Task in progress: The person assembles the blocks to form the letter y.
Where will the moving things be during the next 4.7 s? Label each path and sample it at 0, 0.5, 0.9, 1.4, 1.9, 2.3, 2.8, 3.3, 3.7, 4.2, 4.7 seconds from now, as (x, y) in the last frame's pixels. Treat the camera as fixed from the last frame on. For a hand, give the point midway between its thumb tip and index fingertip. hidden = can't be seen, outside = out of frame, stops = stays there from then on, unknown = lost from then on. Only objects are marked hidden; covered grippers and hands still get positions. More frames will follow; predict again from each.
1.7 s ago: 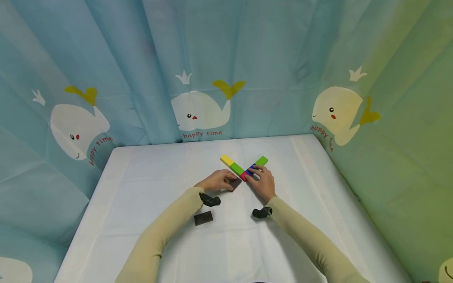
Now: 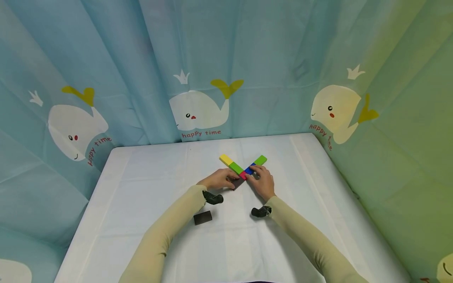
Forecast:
dark brown rectangular block: (203, 218) (203, 218) (203, 218) (203, 218) (203, 218) (202, 208) (202, 208) (209, 198) (219, 190) (222, 192) (225, 192)
left hand: (246, 183) (245, 183) (244, 182) (222, 198) (215, 215) (214, 204) (211, 208) (218, 197) (227, 190) (232, 191) (234, 192)

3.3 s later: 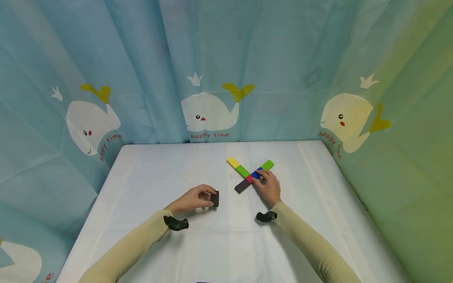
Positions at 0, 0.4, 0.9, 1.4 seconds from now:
dark brown rectangular block: (214, 199) (225, 192) (228, 194) (231, 195)
left hand: (224, 199) (234, 192) (238, 194) (241, 195)

